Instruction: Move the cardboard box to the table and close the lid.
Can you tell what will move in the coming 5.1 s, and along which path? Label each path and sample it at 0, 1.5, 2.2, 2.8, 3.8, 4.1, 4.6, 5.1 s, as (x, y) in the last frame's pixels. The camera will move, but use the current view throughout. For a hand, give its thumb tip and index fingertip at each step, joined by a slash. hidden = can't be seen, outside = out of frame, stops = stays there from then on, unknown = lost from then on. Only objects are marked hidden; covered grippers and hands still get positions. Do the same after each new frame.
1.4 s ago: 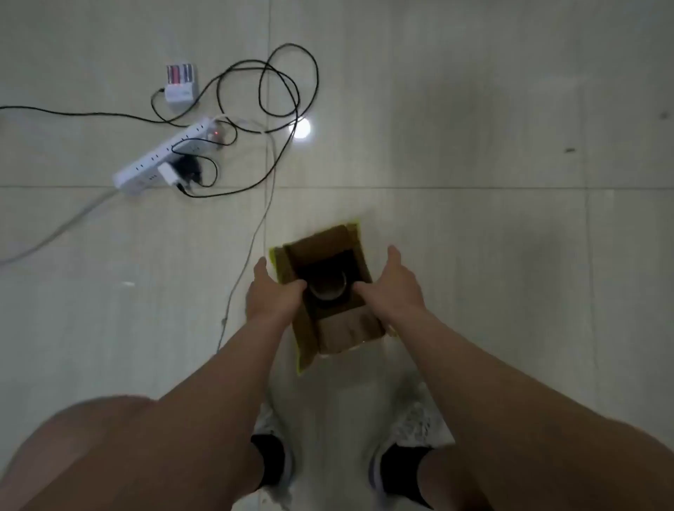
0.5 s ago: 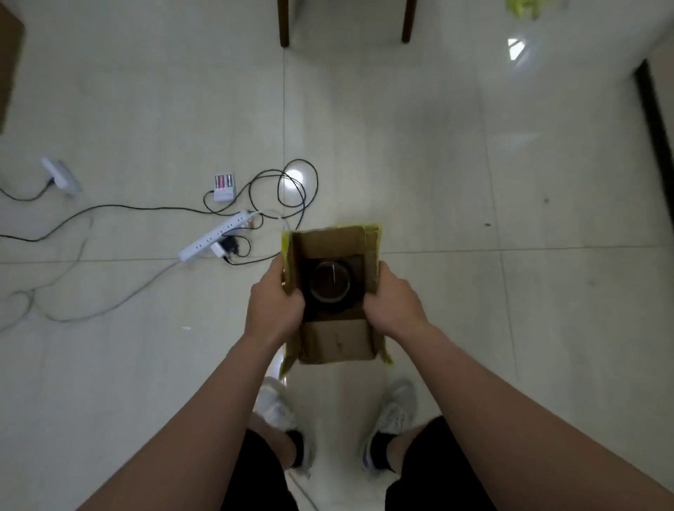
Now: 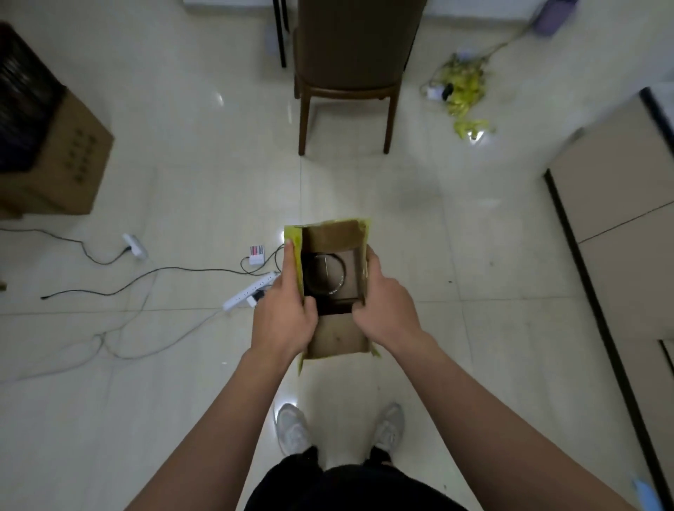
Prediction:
brown cardboard box with yellow tape and black lettering: (331, 290) (328, 20) outside outside outside outside outside outside
left hand: (303, 295)/(280, 236) (326, 41)/outside outside outside outside outside outside outside
right hand: (360, 303)/(366, 240) (335, 43)/outside outside outside outside outside outside outside

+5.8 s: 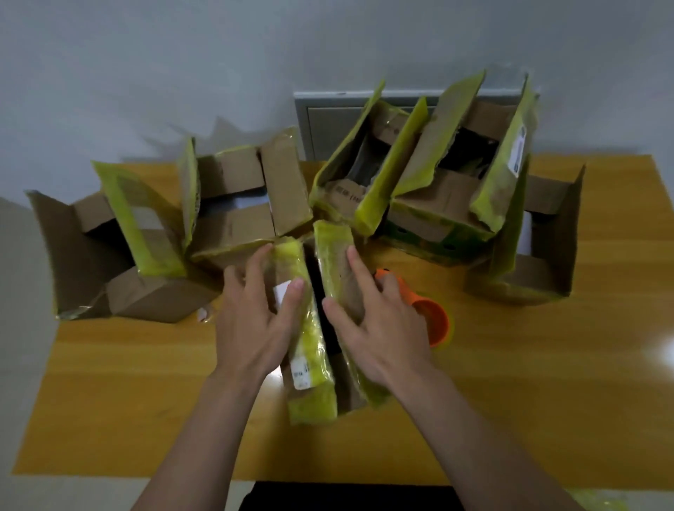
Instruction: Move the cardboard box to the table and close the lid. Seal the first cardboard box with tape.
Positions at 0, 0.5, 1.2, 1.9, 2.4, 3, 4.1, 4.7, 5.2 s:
brown cardboard box with yellow tape and black lettering: (321, 321) (331, 347) (334, 448) (334, 421) (338, 424) (366, 435) stops
blue and orange tape dispenser: (427, 314) (427, 314) (429, 307) (432, 300) (480, 349) (404, 360) (384, 372) (395, 374) (389, 378)
left hand: (300, 278)/(270, 244) (301, 287)/(298, 249) (367, 454)/(358, 350) (346, 390)/(308, 327) (331, 378)/(303, 334) (286, 362)/(313, 358) (286, 370)/(296, 363) (261, 371)/(261, 369) (273, 366)/(282, 355)
right hand: (325, 296)/(358, 240) (325, 319)/(347, 267) (404, 370)/(387, 360) (425, 329)/(434, 317) (571, 401)/(525, 376) (451, 360)/(422, 395) (419, 395)/(396, 383) (410, 388)/(396, 382) (386, 381)/(385, 393)

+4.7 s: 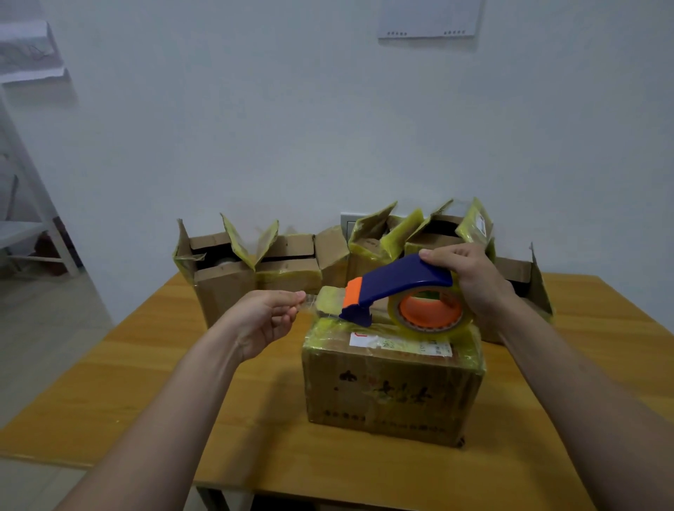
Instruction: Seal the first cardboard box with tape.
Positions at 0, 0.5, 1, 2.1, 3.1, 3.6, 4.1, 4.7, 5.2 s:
brown cardboard box with yellow tape and black lettering: (391, 371) (391, 371) (389, 371) (366, 354) (372, 356) (360, 346) (358, 342) stops
blue and orange tape dispenser: (413, 292) (408, 295) (407, 296) (429, 281) (477, 298) (452, 290) (478, 290) (478, 295) (513, 303)
left hand: (307, 298)/(307, 299) (312, 314)/(318, 319) (313, 299)/(316, 283) (314, 290)/(325, 285) (363, 294)/(363, 269) (367, 296)/(371, 274) (359, 294)/(363, 270) (395, 295)/(400, 274) (396, 295)/(400, 273)
right hand: (421, 246)/(413, 275) (406, 249)/(406, 281) (401, 250)/(402, 281) (432, 240)/(419, 258) (478, 250)/(472, 277) (458, 248)/(452, 273) (484, 244)/(472, 266) (489, 251)/(476, 272) (518, 258)/(509, 282)

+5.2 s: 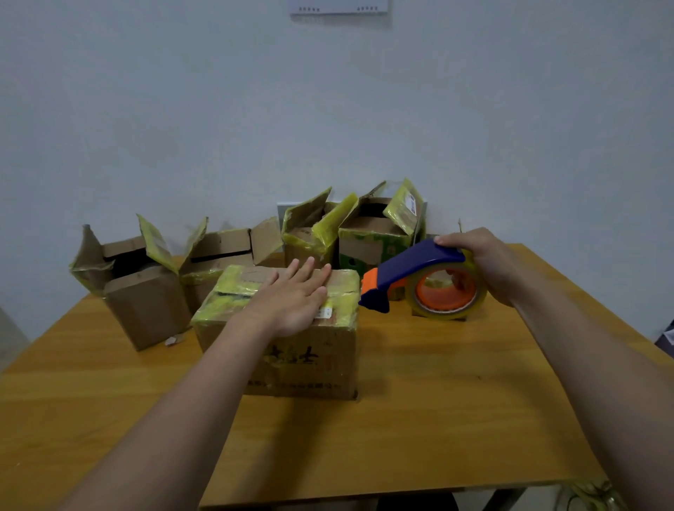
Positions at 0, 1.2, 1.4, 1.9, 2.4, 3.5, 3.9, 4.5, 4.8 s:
brown cardboard box with yellow tape and black lettering: (282, 333) (277, 332) (280, 330) (284, 330) (282, 333) (313, 314) (303, 319) stops
blue and orange tape dispenser: (430, 277) (420, 271) (424, 275) (429, 277) (428, 280) (443, 300) (431, 293) (390, 270) (382, 267)
left hand: (323, 282)/(328, 260) (369, 334)/(337, 274) (376, 325)/(363, 265) (369, 325)/(362, 264) (364, 328)/(363, 272) (321, 320)/(363, 282) (341, 314)/(340, 298) (315, 251)/(328, 262) (299, 255)/(316, 258)
right hand: (431, 233)/(425, 257) (410, 226)/(414, 251) (417, 233)/(418, 256) (411, 237)/(428, 261) (408, 244)/(432, 263) (428, 274)/(436, 288) (435, 266)/(437, 283) (406, 241)/(401, 260) (405, 236)/(405, 258)

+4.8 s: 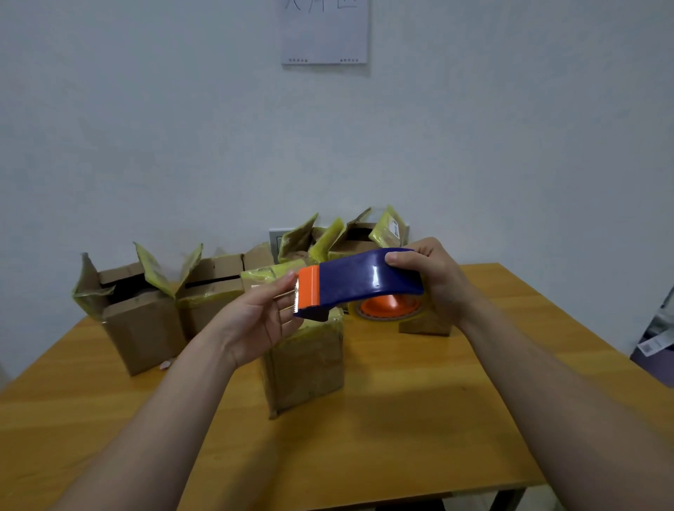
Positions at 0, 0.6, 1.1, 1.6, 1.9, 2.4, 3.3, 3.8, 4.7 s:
blue and orange tape dispenser: (369, 282) (359, 289) (370, 291) (360, 299) (360, 300) (364, 303) (401, 302) (381, 304) (385, 286)
left hand: (295, 275)/(310, 277) (288, 301)/(292, 302) (267, 319)/(265, 325) (273, 325)/(267, 325) (271, 328)/(261, 279) (329, 365)/(303, 288) (321, 371)/(306, 290) (322, 372)/(306, 290) (315, 334)/(307, 300)
right hand: (388, 255)/(388, 275) (375, 261)/(366, 282) (361, 265)/(364, 273) (346, 278)/(357, 280) (344, 279)/(357, 282) (356, 283)/(368, 291) (400, 281)/(411, 296) (364, 287)/(383, 284) (380, 262)/(402, 288)

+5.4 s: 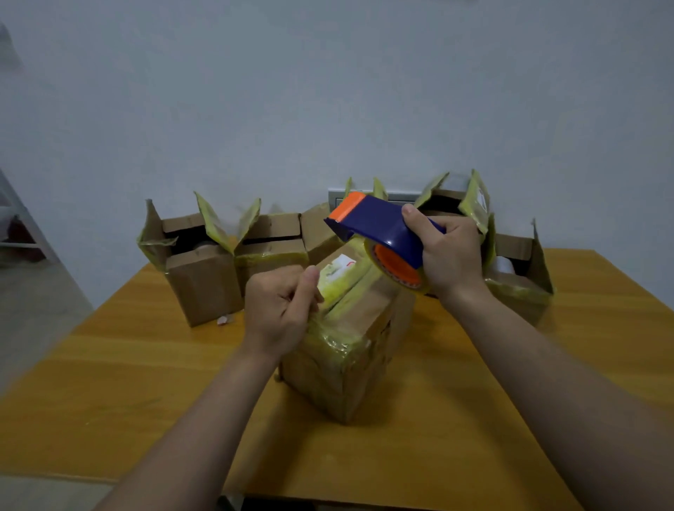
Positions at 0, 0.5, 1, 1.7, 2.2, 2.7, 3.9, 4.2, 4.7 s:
brown cardboard box with yellow tape and black lettering: (348, 329) (344, 325) (351, 321) (362, 316) (366, 314) (369, 316) (404, 335) (397, 329) (379, 308)
blue and orange tape dispenser: (388, 236) (375, 238) (369, 239) (371, 244) (375, 243) (376, 244) (444, 255) (434, 257) (438, 252)
left hand: (309, 260)/(321, 300) (291, 270)/(294, 271) (303, 265)/(291, 263) (347, 290)/(333, 271) (327, 275)/(299, 238) (326, 274)/(284, 282) (368, 253)/(324, 252) (372, 285)/(356, 265) (343, 241)/(338, 238)
right hand: (407, 205)/(403, 243) (407, 213)/(387, 236) (402, 211)/(379, 233) (407, 212)/(385, 233) (414, 215)/(395, 231) (414, 217)/(396, 230) (481, 215)/(463, 253) (469, 223)/(445, 250) (468, 216)/(446, 253)

